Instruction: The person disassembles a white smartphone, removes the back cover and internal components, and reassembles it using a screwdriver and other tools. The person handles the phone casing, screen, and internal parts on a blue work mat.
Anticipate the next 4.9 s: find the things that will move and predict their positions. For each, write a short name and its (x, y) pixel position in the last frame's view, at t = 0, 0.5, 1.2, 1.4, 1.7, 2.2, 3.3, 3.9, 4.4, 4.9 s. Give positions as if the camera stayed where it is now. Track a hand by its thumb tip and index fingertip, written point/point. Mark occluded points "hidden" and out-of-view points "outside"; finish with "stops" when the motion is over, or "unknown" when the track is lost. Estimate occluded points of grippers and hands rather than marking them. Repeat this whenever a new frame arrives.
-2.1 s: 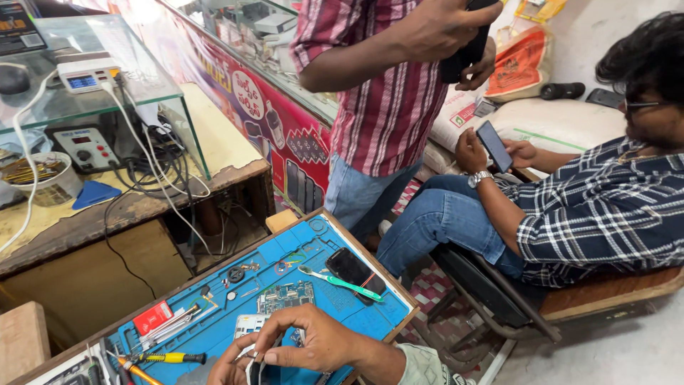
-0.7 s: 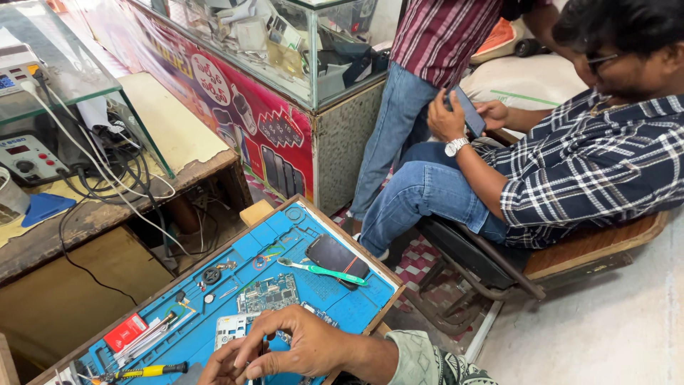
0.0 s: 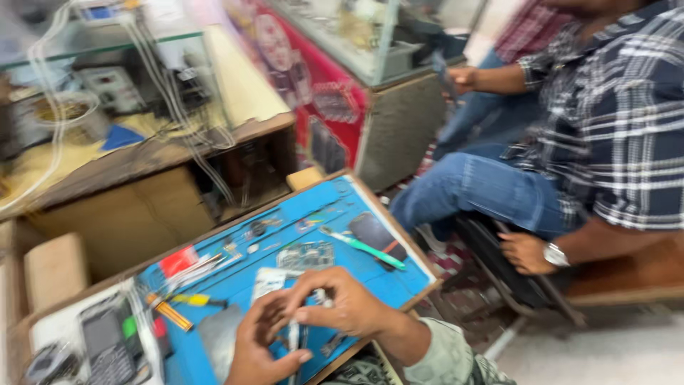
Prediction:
white smartphone frame with screen: (292, 344) (300, 331) (293, 325) (286, 326) (281, 321) (278, 321) (271, 330) stops
left hand: (304, 354)/(284, 295) (321, 356)/(294, 297) (319, 351)/(282, 294) (316, 344)/(277, 293) (314, 339)/(271, 292) (309, 339)/(263, 292) (307, 349)/(263, 294) (309, 351)/(266, 289) (308, 351)/(268, 284) (307, 355)/(269, 284)
right hand: (299, 318)/(294, 313) (308, 324)/(308, 318) (310, 320)/(309, 312) (308, 314)/(304, 306) (309, 310)/(303, 303) (308, 315)/(304, 304) (292, 323)/(288, 309) (280, 316)/(281, 297) (281, 311)/(279, 296) (279, 319)/(278, 299)

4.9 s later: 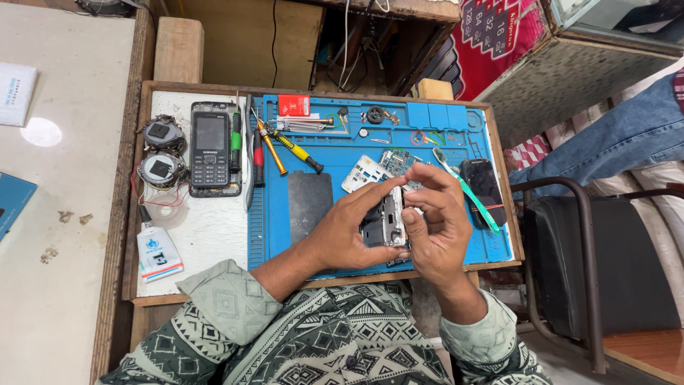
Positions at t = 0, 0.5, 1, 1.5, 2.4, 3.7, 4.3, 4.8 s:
white smartphone frame with screen: (385, 219) (369, 214) (370, 228) (370, 240) (371, 240) (357, 220) (373, 235) (372, 237)
left hand: (400, 257)/(404, 175) (377, 221)/(395, 161) (369, 224)/(396, 177) (382, 235)/(400, 189) (370, 226)/(386, 187) (344, 228)/(362, 184) (377, 230)/(401, 184) (374, 224)/(398, 185)
right hand: (404, 213)/(408, 193) (390, 228)/(410, 192) (356, 291)/(386, 195) (350, 286)/(387, 226) (355, 290)/(384, 237) (364, 261)/(380, 228) (351, 289)/(408, 218) (350, 295)/(409, 210)

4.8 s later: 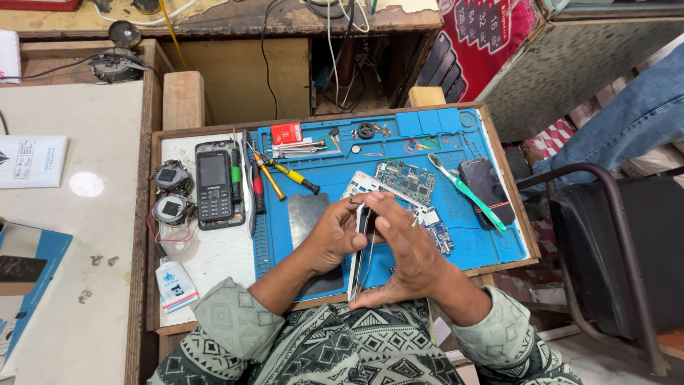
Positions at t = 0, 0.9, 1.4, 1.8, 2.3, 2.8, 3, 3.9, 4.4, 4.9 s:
left hand: (359, 238)/(386, 196) (367, 238)/(384, 200) (371, 243)/(385, 203) (372, 242)/(389, 205) (371, 243)/(387, 206) (360, 236)/(384, 200) (362, 235)/(385, 200) (363, 235)/(385, 201) (367, 239)/(386, 208) (371, 237)/(393, 214)
right hand: (350, 309)/(381, 222) (356, 308)/(376, 228) (356, 287)/(379, 209) (354, 284)/(376, 213) (355, 311)/(373, 211) (358, 314)/(376, 208) (358, 314)/(373, 209) (361, 317)/(373, 204) (359, 317)/(374, 210) (375, 263)/(378, 210)

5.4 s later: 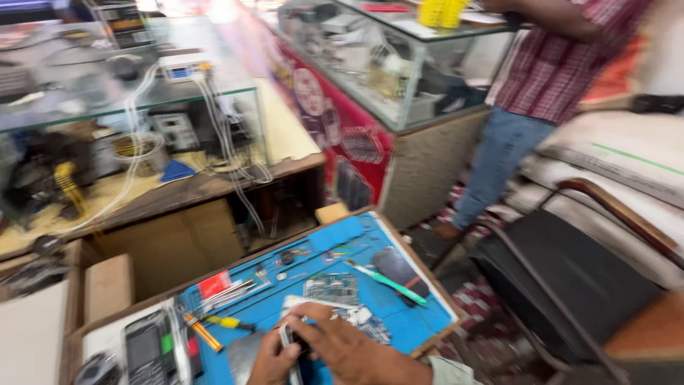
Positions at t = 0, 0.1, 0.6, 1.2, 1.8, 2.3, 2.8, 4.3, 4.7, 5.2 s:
white smartphone frame with screen: (293, 355) (296, 349) (301, 365) (307, 364) (299, 358) (297, 339) (299, 325) (310, 321) stops
left hand: (293, 349)/(303, 316) (292, 348)/(299, 312) (305, 347)/(308, 315) (316, 349)/(313, 309) (313, 353)/(301, 305) (311, 354)/(292, 303) (320, 363)/(283, 295) (270, 332)/(273, 335) (274, 333)/(274, 336) (272, 331)/(282, 321)
right hand: (317, 361)/(293, 318) (317, 350)/(295, 315) outside/(297, 320) outside/(302, 324) outside/(303, 321) outside/(305, 324) (315, 363)/(310, 306) (312, 356)/(309, 300) (313, 356)/(307, 302) (315, 353)/(308, 306)

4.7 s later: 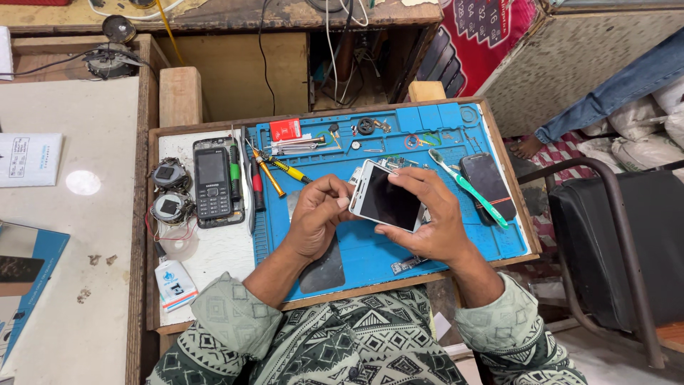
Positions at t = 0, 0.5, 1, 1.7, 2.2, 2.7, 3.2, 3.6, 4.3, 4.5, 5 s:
white smartphone frame with screen: (387, 198) (389, 198) (391, 202) (377, 198) (384, 200) (392, 199) (399, 193) (406, 198) (397, 193) (404, 196) (401, 197)
left hand: (344, 197)/(343, 200) (344, 195)/(354, 189) (350, 198)/(359, 200) (325, 192)/(336, 196) (332, 190)/(343, 200) (344, 194)/(356, 199) (372, 201)/(376, 203) (384, 207)/(386, 208) (383, 203)/(387, 206) (387, 208)/(390, 209) (387, 208)/(390, 210)
right hand: (378, 232)/(393, 178) (381, 231)/(393, 183) (382, 234)/(396, 186) (392, 226)/(403, 183) (390, 231)/(406, 182) (388, 231)/(404, 178) (384, 226)/(404, 165) (387, 224)/(405, 179) (389, 223)/(397, 193) (392, 229)/(404, 199) (389, 228)/(399, 210)

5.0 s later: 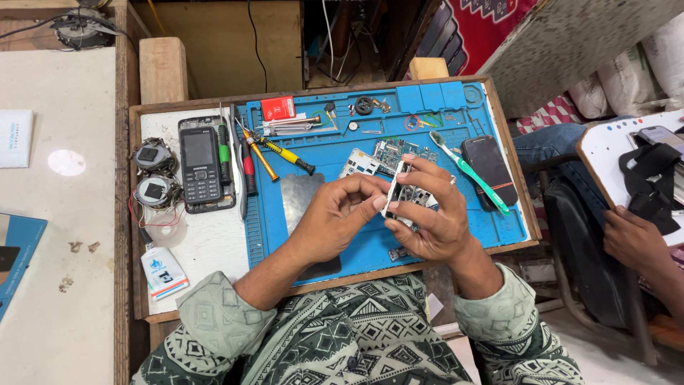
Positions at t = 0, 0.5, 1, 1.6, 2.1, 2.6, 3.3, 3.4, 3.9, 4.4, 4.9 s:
white smartphone frame with screen: (395, 190) (400, 207) (389, 211) (377, 202) (374, 197) (375, 202) (378, 207) (383, 204) (386, 205) (382, 216) (367, 212)
left hand: (380, 202)/(384, 204) (403, 260)/(397, 223) (402, 252)/(392, 207) (394, 236)/(376, 196) (394, 228)/(369, 192) (390, 235)/(374, 197) (390, 242)/(376, 201) (391, 243)/(375, 203) (388, 243)/(382, 189) (375, 234)/(365, 181) (357, 196)/(366, 165)
right hand: (382, 224)/(393, 205) (410, 241)/(426, 215) (412, 244)/(428, 214) (409, 221)/(416, 201) (407, 215)/(401, 182) (409, 227)/(405, 183) (403, 239)/(403, 193) (400, 243)/(402, 195) (388, 243)/(398, 196) (382, 226)/(379, 187) (368, 211)/(380, 169)

